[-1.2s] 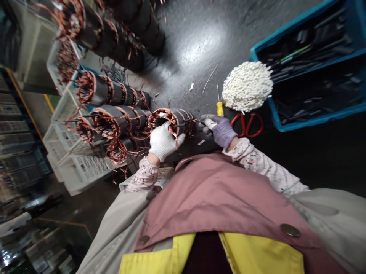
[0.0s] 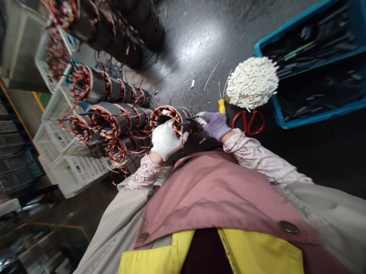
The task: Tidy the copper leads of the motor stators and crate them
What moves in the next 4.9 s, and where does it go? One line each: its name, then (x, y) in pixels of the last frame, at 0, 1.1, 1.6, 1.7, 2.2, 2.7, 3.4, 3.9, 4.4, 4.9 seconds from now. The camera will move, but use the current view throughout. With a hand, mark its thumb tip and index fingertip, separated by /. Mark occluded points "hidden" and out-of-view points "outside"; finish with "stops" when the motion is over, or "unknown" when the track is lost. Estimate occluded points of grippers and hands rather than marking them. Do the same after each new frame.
copper-wound motor stator: (168, 122) (166, 122) (166, 122) (166, 122) (170, 120) (175, 126) (172, 123) stops
left hand: (185, 133)/(173, 127) (182, 134)/(172, 127) (182, 133)/(173, 127) (182, 133)/(172, 128) (189, 129)/(177, 126) (172, 107)/(174, 105) (167, 119)/(170, 124) (169, 119)/(170, 120) (175, 140)/(178, 134) (168, 139)/(162, 123)
right hand: (194, 117)/(194, 119) (199, 117)/(195, 114) (206, 113)/(205, 109) (203, 113)/(201, 108) (199, 116)/(196, 111) (186, 128)/(177, 116) (181, 123)/(179, 113) (182, 130)/(180, 117) stops

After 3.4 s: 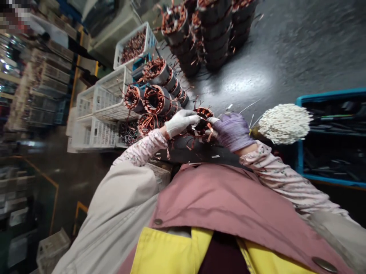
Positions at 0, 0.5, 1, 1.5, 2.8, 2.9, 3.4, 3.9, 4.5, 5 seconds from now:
copper-wound motor stator: (201, 123) (203, 121) (202, 121) (201, 122) (172, 117) (144, 115) (139, 119) stops
copper-wound motor stator: hidden hidden hidden hidden (193, 122) (193, 122) (198, 123) (196, 121) (204, 123) (205, 124)
left hand: (200, 117)/(199, 123) (202, 118)/(201, 120) (197, 137)/(202, 134) (192, 134)/(193, 120) (174, 128)/(181, 132) (154, 132)/(157, 133) (155, 124)/(152, 125) (198, 151)/(200, 139) (199, 131)/(199, 131) (201, 120)/(203, 115)
right hand: (210, 126)/(210, 119) (208, 131)/(210, 121) stops

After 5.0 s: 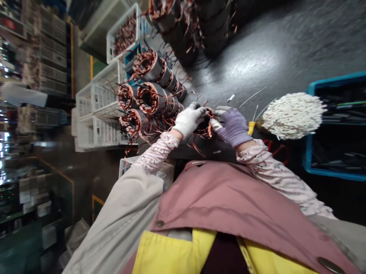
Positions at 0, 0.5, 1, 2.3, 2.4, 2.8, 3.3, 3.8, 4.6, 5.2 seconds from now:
copper-wound motor stator: (204, 122) (203, 122) (202, 123) (196, 122) (195, 115) (192, 95) (197, 107) stops
copper-wound motor stator: hidden hidden hidden hidden hidden (207, 127) (212, 130) stops
left hand: (200, 117)/(202, 111) (204, 115)/(206, 113) (204, 122)/(202, 117) (209, 140)/(207, 139) unknown
right hand: (210, 122)/(209, 114) (208, 119)/(211, 113) (207, 121)/(208, 117) (188, 109)/(188, 110) (191, 104)/(190, 105) (211, 126)/(214, 114) (216, 122)/(214, 121) (222, 134)/(221, 122) (219, 133)/(219, 123) (220, 134)/(218, 122)

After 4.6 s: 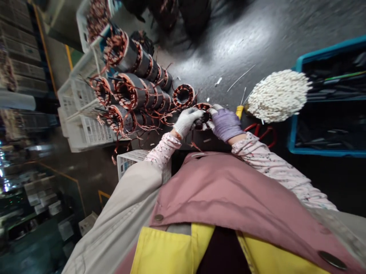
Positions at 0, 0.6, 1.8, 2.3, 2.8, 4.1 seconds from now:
copper-wound motor stator: (202, 116) (201, 118) (199, 117) (199, 117) (193, 103) (176, 91)
copper-wound motor stator: hidden hidden hidden hidden (196, 122) (205, 118)
left hand: (200, 111)/(199, 114) (210, 121)/(208, 127) (196, 114)/(193, 119) (202, 112)/(201, 113) (185, 134)/(186, 136) (201, 119)/(205, 116)
right hand: (208, 122)/(208, 111) (208, 123)/(207, 111) (209, 125)/(210, 111) (200, 106)/(202, 96) (192, 115)/(196, 108) (210, 115)/(211, 113)

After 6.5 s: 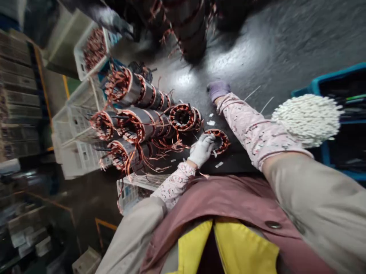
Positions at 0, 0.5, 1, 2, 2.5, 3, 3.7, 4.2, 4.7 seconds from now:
copper-wound motor stator: (216, 142) (213, 139) (211, 141) (211, 142) (210, 141) (211, 140) (215, 138) (228, 135) (181, 106)
left hand: (211, 143)/(213, 137) (211, 125)/(211, 127) (204, 141)/(203, 138) (214, 159)/(212, 145) (214, 149)/(212, 152) (203, 140)/(200, 140) (176, 165)/(177, 164) (223, 144)/(217, 128) (229, 132)/(225, 129)
right hand: (211, 78)/(208, 87) (220, 137)/(214, 133) (216, 136)/(210, 131) (217, 151)/(213, 144) (214, 145)/(211, 141) (235, 130)/(223, 126) (210, 152)/(208, 145) (224, 147)/(228, 139) (187, 129)/(184, 116)

